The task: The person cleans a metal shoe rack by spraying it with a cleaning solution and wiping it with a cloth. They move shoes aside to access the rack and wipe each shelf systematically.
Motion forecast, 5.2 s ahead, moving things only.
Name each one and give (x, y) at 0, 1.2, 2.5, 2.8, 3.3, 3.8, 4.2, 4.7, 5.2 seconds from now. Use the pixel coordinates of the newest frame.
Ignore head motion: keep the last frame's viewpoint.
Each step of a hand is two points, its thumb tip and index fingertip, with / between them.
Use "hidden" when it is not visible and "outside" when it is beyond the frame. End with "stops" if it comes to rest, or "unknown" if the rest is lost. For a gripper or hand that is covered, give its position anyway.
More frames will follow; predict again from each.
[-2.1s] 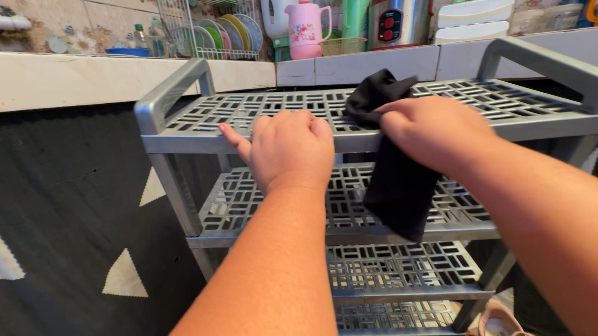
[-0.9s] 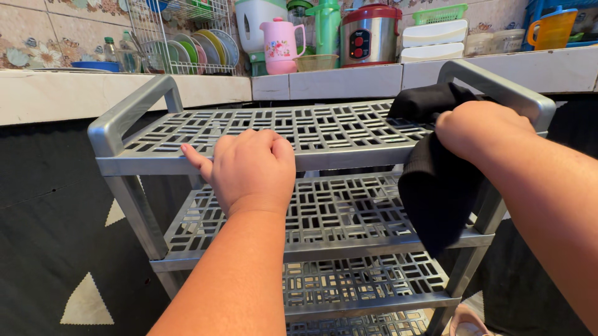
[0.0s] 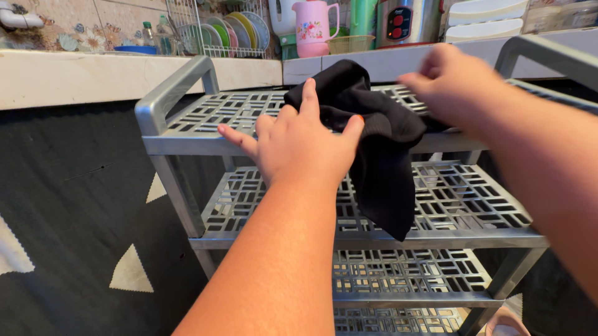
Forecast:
black cloth: (374, 131) (269, 135) (294, 137) (226, 82) (203, 99) (197, 83) (204, 90) (368, 125) (358, 118)
left hand: (359, 122)/(303, 81) (249, 99)/(229, 104) (291, 112)/(293, 111) (179, 7)/(171, 16) (203, 90)/(184, 68) (206, 98)/(200, 72) (286, 128)/(289, 128) (369, 108)/(342, 56) (326, 126)/(313, 120)
right hand: (402, 86)/(420, 78) (419, 112)/(422, 112) (411, 121)/(418, 117) (413, 120)/(421, 119) (411, 123)/(421, 118) (415, 121)/(424, 120) (418, 122)/(428, 119) (398, 117)/(397, 111) (381, 126)/(382, 122)

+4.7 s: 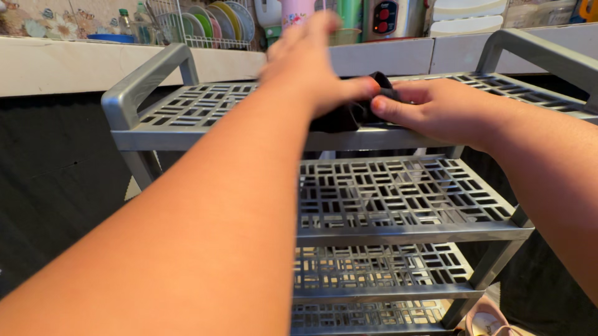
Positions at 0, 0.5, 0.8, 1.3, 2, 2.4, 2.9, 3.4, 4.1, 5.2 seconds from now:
black cloth: (353, 108) (343, 101) (414, 90) (359, 92) (388, 84) (446, 67) (330, 90) (441, 77) (457, 83) (375, 104)
left hand: (353, 90)/(324, 34) (309, 110)/(296, 105) (303, 114)/(298, 108) (299, 115)/(289, 103) (299, 115)/(290, 101) (298, 114)/(290, 102) (299, 114)/(291, 103) (298, 116)/(290, 106) (301, 116)/(298, 110) (305, 110)/(298, 115)
right hand: (384, 99)/(383, 93) (366, 108)/(367, 105) (436, 101)/(446, 88) (371, 103)/(377, 105) (393, 100)/(400, 91) (459, 82)/(476, 80) (355, 105)/(353, 99) (449, 89)/(467, 100) (469, 93)/(470, 85) (392, 128)/(394, 101)

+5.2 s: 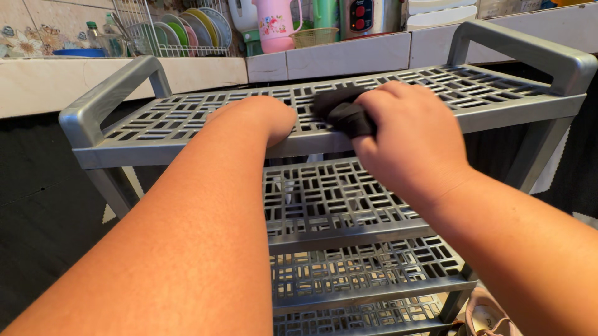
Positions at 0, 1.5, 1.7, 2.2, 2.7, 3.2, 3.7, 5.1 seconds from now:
black cloth: (346, 110) (346, 83) (369, 85) (447, 81) (429, 89) (335, 100) (328, 106) (308, 118)
left hand: (277, 120)/(272, 124) (303, 119)/(300, 109) (295, 125)/(293, 115) (292, 125)/(290, 117) (288, 128)/(287, 120) (311, 111)/(282, 75) (298, 116)/(281, 96) (294, 122)/(290, 102)
right hand: (365, 134)/(364, 106) (351, 125)/(350, 95) (385, 130)/(380, 100) (453, 110)/(455, 83) (445, 115)/(447, 89) (347, 131)/(361, 87) (386, 97)/(388, 94) (393, 106)/(395, 99)

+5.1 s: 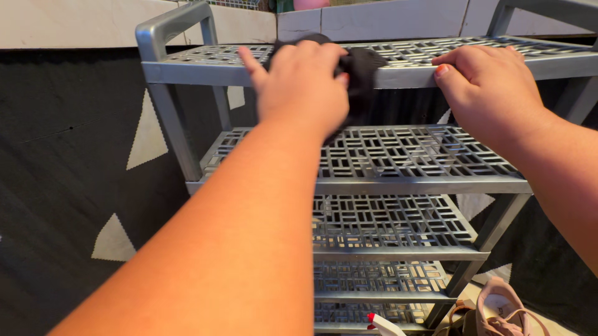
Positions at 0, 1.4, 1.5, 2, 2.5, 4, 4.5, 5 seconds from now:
black cloth: (350, 77) (235, 86) (280, 93) (251, 86) (315, 88) (334, 114) (286, 103) (438, 129)
left hand: (336, 79)/(334, 59) (234, 77)/(222, 50) (272, 85)/(267, 58) (231, 53)/(225, 55) (296, 51)/(287, 58) (321, 98)/(320, 83) (275, 84)/(278, 76) (431, 98)/(417, 96)
right hand: (439, 72)/(440, 67) (438, 77)/(440, 72) (439, 76)/(439, 70) (440, 75)/(443, 74) (435, 75)/(438, 69) (436, 75)/(442, 66) (433, 77)/(438, 65) (458, 54)/(436, 59)

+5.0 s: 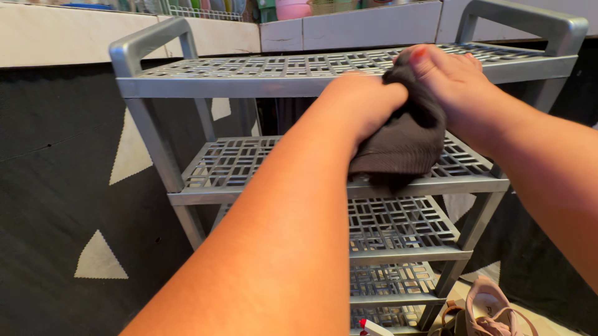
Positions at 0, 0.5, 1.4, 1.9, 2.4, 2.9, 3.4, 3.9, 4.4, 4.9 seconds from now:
black cloth: (404, 131) (385, 114) (370, 118) (485, 102) (535, 135) (491, 137) (431, 130) (300, 158) (393, 148) (306, 152)
left hand: (394, 101)/(382, 99) (372, 78)/(356, 64) (351, 90)/(349, 76) (347, 91)/(349, 80) (325, 111)/(346, 57) (317, 162)/(309, 119) (284, 201)/(290, 165) (278, 195)/(284, 169) (266, 208)/(277, 173) (272, 211)/(280, 173)
right hand: (412, 59)/(396, 64) (401, 85)/(387, 75) (359, 83)/(349, 81) (486, 88)/(472, 89) (534, 94)/(534, 80) (484, 100)/(505, 88) (439, 141)/(444, 124) (304, 172)/(300, 157) (393, 153)/(401, 149) (316, 165)/(307, 157)

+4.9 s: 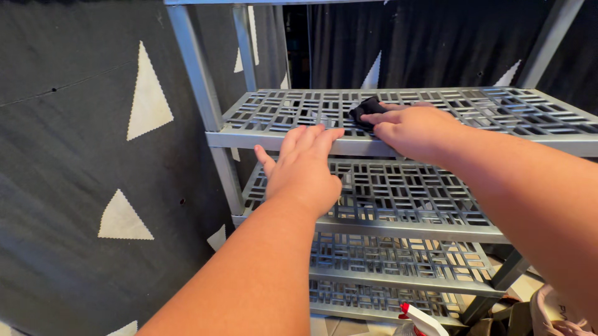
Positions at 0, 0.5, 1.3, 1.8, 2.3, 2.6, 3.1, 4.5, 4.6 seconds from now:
black cloth: (368, 112) (483, 102) (483, 104) (446, 98) (464, 97) (385, 100) (498, 84) (334, 115) (347, 114)
left hand: (325, 183)/(338, 135) (321, 121)/(316, 131) (313, 130)/(311, 121) (316, 126)/(313, 121) (314, 128)/(311, 119) (319, 124)/(316, 119) (315, 125)/(313, 116) (317, 126)/(310, 112) (317, 125)/(307, 107)
right hand: (381, 130)/(366, 119) (493, 113)/(484, 105) (432, 121)/(443, 101) (457, 122)/(450, 93) (461, 107)/(473, 86) (380, 120)/(387, 94) (497, 103)/(500, 80) (356, 129)/(334, 110) (376, 130)/(343, 117)

